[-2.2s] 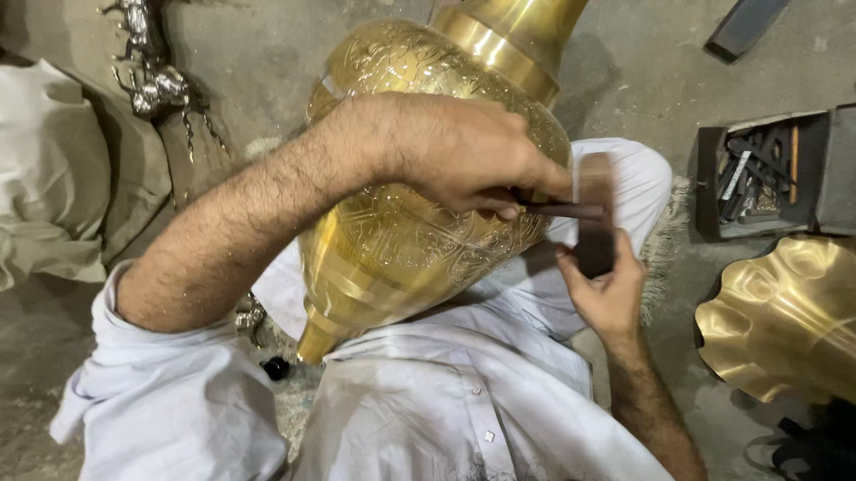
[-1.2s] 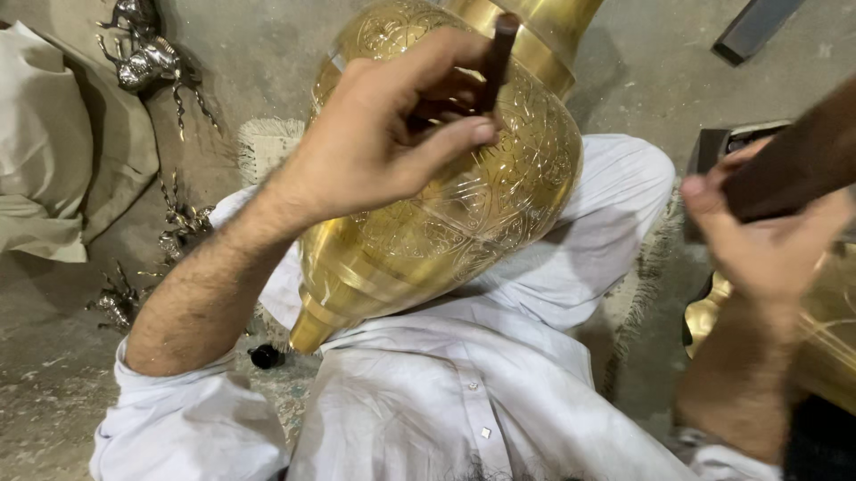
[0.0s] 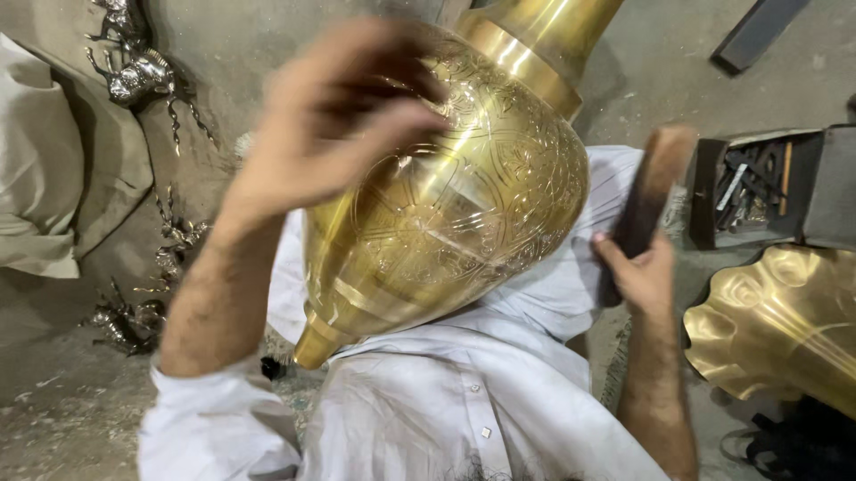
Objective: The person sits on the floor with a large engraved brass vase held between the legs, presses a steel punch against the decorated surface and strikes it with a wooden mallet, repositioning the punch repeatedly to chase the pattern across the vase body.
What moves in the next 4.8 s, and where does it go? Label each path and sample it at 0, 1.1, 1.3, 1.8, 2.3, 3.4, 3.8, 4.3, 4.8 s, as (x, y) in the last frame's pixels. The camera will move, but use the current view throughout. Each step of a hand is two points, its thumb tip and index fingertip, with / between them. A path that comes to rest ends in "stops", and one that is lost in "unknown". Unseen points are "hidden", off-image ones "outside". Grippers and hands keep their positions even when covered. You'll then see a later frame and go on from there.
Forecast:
dark steel punch: hidden (228, 191) (266, 159) (339, 120) (369, 131) (490, 131) (433, 232) (460, 216) (487, 199)
flat wooden mallet: (643, 211) (639, 203) (636, 208) (643, 209) (644, 205) (643, 196) (632, 175) (462, 261) (447, 188)
left hand: (412, 121)/(417, 59) (247, 184)/(228, 164) (289, 170)/(274, 139) (352, 159)/(352, 113) (378, 171)/(373, 118) (482, 177)/(493, 121) (465, 230)/(446, 210) (448, 255)/(425, 225) (452, 238)/(447, 217)
right hand: (591, 224)/(611, 212) (586, 185)/(595, 182) (585, 187)/(597, 188) (589, 188)/(603, 192) (587, 186)/(599, 191) (586, 186)/(600, 192) (584, 216)/(615, 194) (627, 260)/(611, 194) (614, 196)/(577, 148)

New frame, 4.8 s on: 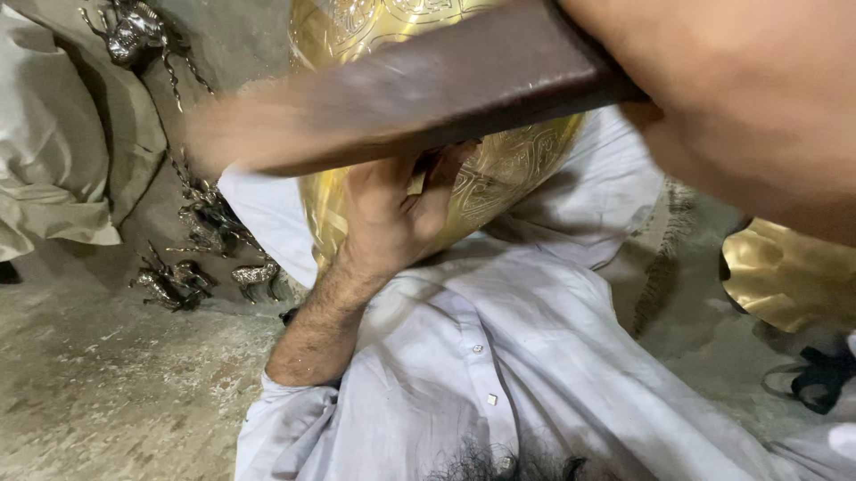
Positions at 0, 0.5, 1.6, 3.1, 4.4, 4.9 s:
dark steel punch: (477, 105) (507, 80) (695, 95) (636, 136) (658, 79) (673, 58)
flat wooden mallet: (428, 91) (611, 9) (797, 120) (756, 171) (818, 156) (845, 143)
left hand: (453, 164)/(444, 139) (491, 127)/(502, 54) (636, 117)/(681, 95) (577, 137)/(633, 137) (595, 98)/(649, 71) (607, 87)/(660, 43)
right hand: (617, 79)/(568, 20) (635, 54)/outside (704, 119)/(751, 107) (637, 162)/(669, 152) (694, 131)/(754, 114) (710, 123)/(763, 116)

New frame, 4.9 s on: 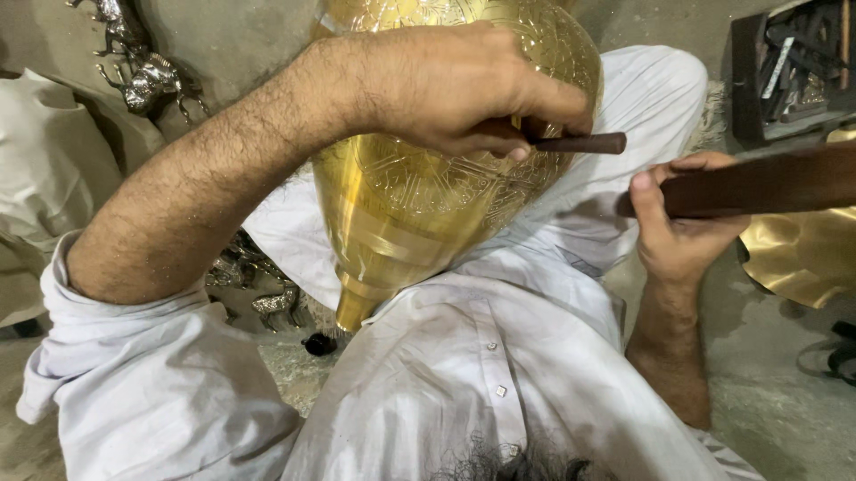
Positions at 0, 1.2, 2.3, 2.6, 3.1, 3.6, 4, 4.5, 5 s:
dark steel punch: (578, 143) (582, 147) (572, 204) (571, 206) (616, 115) (562, 102) (561, 124) (577, 113) (509, 43)
flat wooden mallet: (756, 184) (645, 138) (677, 267) (677, 238) (715, 206) (590, 145) (757, 121) (757, 100) (663, 123)
left hand: (528, 169)/(565, 131) (532, 171)/(584, 131) (533, 193)/(553, 191) (527, 192)/(559, 197) (555, 155)/(609, 128) (513, 133)/(554, 88) (524, 155)/(559, 114) (527, 146)/(569, 100) (487, 102)/(516, 37)
right hand: (641, 170)/(685, 162) (586, 182)/(612, 168) (615, 190)/(660, 199) (608, 188)/(648, 192) (599, 181)/(637, 164) (560, 187)/(593, 166) (650, 164)/(694, 145) (660, 152)/(706, 133) (594, 164)/(629, 130)

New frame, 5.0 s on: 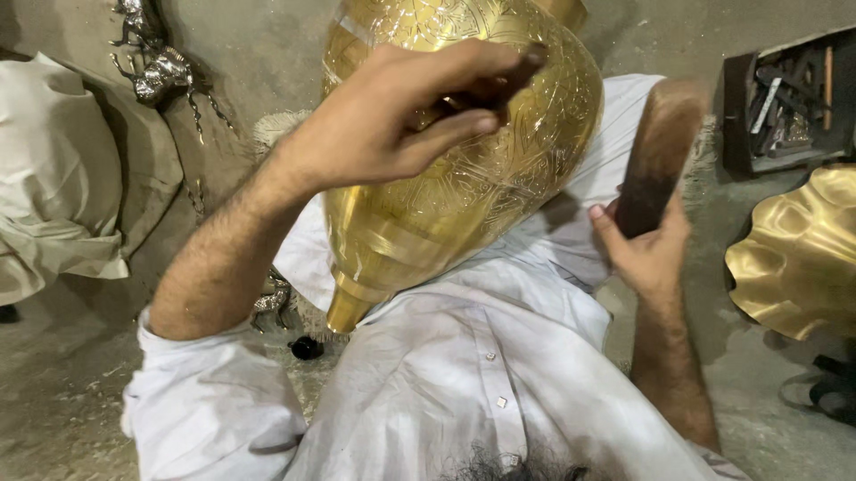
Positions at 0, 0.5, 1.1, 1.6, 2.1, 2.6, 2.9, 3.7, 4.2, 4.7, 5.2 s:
dark steel punch: (516, 80) (564, 191) (563, 230) (442, 35) (268, 200) (253, 115) (490, 22) (464, 52) (492, 38) (532, 16) (566, 35)
flat wooden mallet: (655, 163) (603, 175) (625, 267) (643, 183) (642, 171) (711, 136) (715, 104) outside outside outside outside
left hand: (492, 132)/(524, 76) (519, 178)/(571, 176) (529, 221)/(572, 231) (426, 91)/(432, 22) (286, 183)/(270, 172) (282, 129)/(258, 101) (481, 81)/(482, 25) (479, 93)/(453, 29) (490, 77)/(482, 10) (518, 69)/outside (539, 80)/(579, 11)
right hand: (589, 196)/(623, 167) (558, 222)/(587, 197) (569, 254)/(610, 245) (587, 185)/(611, 175) (590, 171)/(607, 169) (603, 153)/(636, 119) (613, 143)/(637, 118) outside outside (652, 3)/outside (651, 59)/(680, 30)

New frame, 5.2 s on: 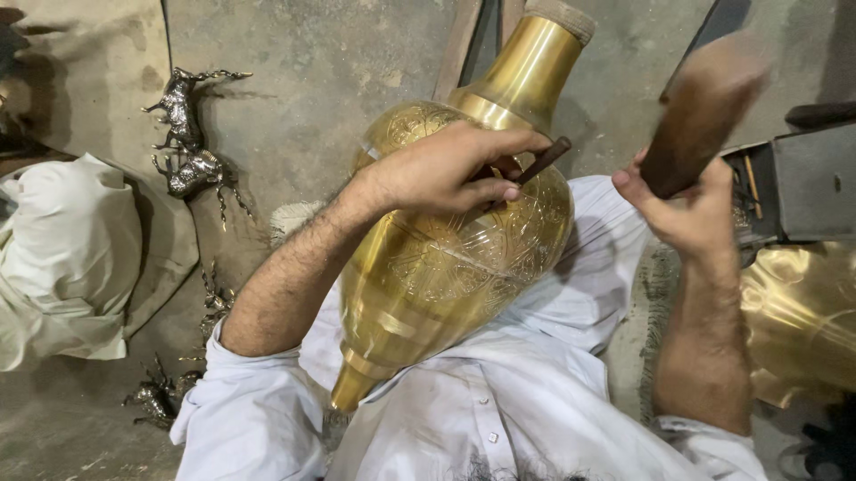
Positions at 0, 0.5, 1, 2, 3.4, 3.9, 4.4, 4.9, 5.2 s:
dark steel punch: (540, 163) (555, 173) (564, 177) (572, 211) (553, 192) (541, 168) (505, 146) (503, 132) (486, 118)
flat wooden mallet: (695, 123) (698, 165) (655, 184) (669, 208) (688, 224) (693, 192) (716, 116) (665, 49) outside
left hand: (521, 195)/(549, 146) (524, 205)/(570, 159) (533, 202)/(582, 165) (531, 226)/(595, 204) (518, 215)/(570, 182) (512, 204)/(551, 149) (487, 186)/(504, 125) (493, 172)/(505, 108) (475, 164)/(484, 101)
right hand: (609, 177)/(629, 157) (616, 195)/(639, 186) (609, 197)/(636, 185) (614, 223)/(642, 215) (624, 224)/(663, 209) (640, 198)/(670, 181) (660, 146)/(680, 130) (623, 116)/(655, 90) (614, 95)/(641, 52)

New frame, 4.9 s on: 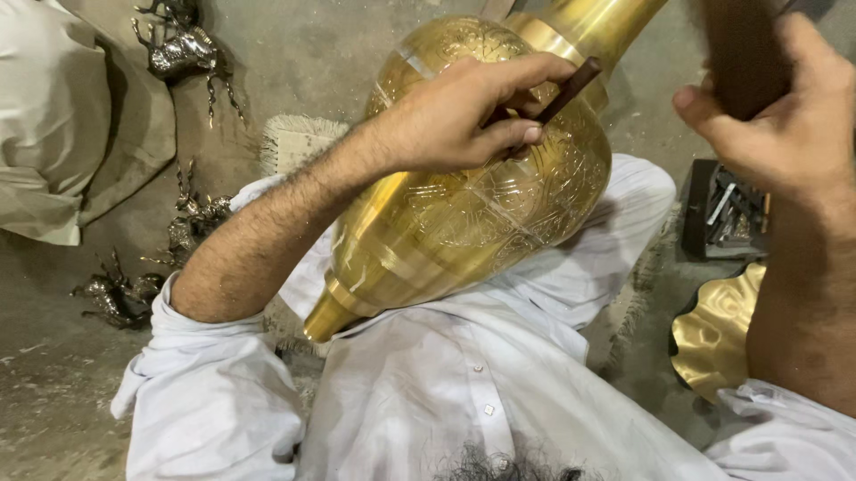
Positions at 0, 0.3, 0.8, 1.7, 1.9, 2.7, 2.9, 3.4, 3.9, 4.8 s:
dark steel punch: (566, 95) (555, 76) (550, 55) (561, 75) (564, 77) (573, 104) (574, 119) (573, 142) (642, 142) (616, 212)
flat wooden mallet: (744, 47) outside outside outside outside (706, 58) (693, 84) (773, 151) (627, 224) (671, 278)
left hand: (542, 135)/(575, 70) (530, 122)/(557, 57) (536, 106)/(561, 25) (535, 123)/(569, 44) (535, 126)/(576, 49) (537, 146)/(587, 76) (535, 154)/(588, 90) (532, 171)/(595, 130) (593, 168)/(637, 144) (572, 195)/(615, 222)
right hand: (679, 108)/(719, 88) (685, 82)/(725, 43) (665, 59)/(700, 10) (659, 69)/(696, 28) (668, 73)/(710, 29) (688, 118)/(734, 90) (696, 135)/(747, 112) (693, 183)/(728, 170) (570, 259)/(595, 252) (618, 254)/(650, 255)

